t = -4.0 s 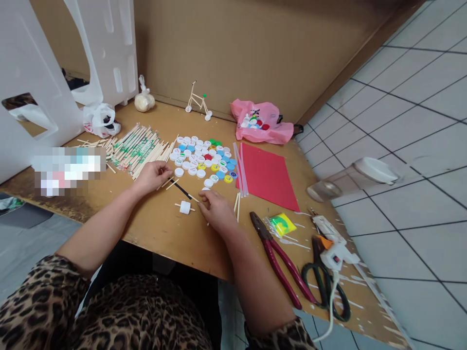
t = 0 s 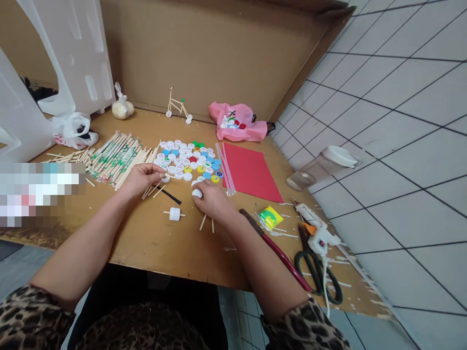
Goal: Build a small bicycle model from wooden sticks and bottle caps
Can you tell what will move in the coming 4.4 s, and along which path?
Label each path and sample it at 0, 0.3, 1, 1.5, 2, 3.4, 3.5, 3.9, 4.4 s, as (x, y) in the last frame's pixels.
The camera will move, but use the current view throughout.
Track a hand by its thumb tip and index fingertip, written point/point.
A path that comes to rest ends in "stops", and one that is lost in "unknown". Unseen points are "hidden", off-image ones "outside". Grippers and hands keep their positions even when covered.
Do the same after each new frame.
short wooden stick: (165, 173) (156, 163) (159, 166) (163, 172) (169, 179) stops
white bottle cap: (197, 193) (189, 186) (192, 192) (194, 192) (195, 188) (192, 194) stops
left hand: (169, 176)/(164, 173) (162, 166)/(156, 165) (163, 165)/(158, 164) (169, 173)/(162, 171) (169, 178)/(166, 178) (170, 182)/(169, 181) stops
right hand: (196, 194)/(191, 189) (188, 188)/(181, 183) (191, 192)/(186, 191) (192, 193)/(187, 190) (194, 189)/(188, 186) (190, 195)/(185, 191) stops

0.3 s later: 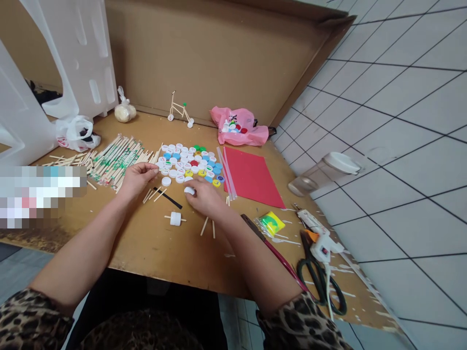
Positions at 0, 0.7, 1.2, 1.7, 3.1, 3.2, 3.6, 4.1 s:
short wooden stick: (158, 167) (160, 170) (164, 176) (170, 183) stops
left hand: (163, 171)/(158, 169) (165, 169)/(159, 169) (170, 177)/(163, 175) (170, 183)/(167, 182) (170, 186)/(170, 186) stops
right hand: (188, 192)/(181, 187) (192, 197)/(186, 195) (193, 198)/(188, 195) (195, 193)/(188, 191) (191, 199)/(186, 195) stops

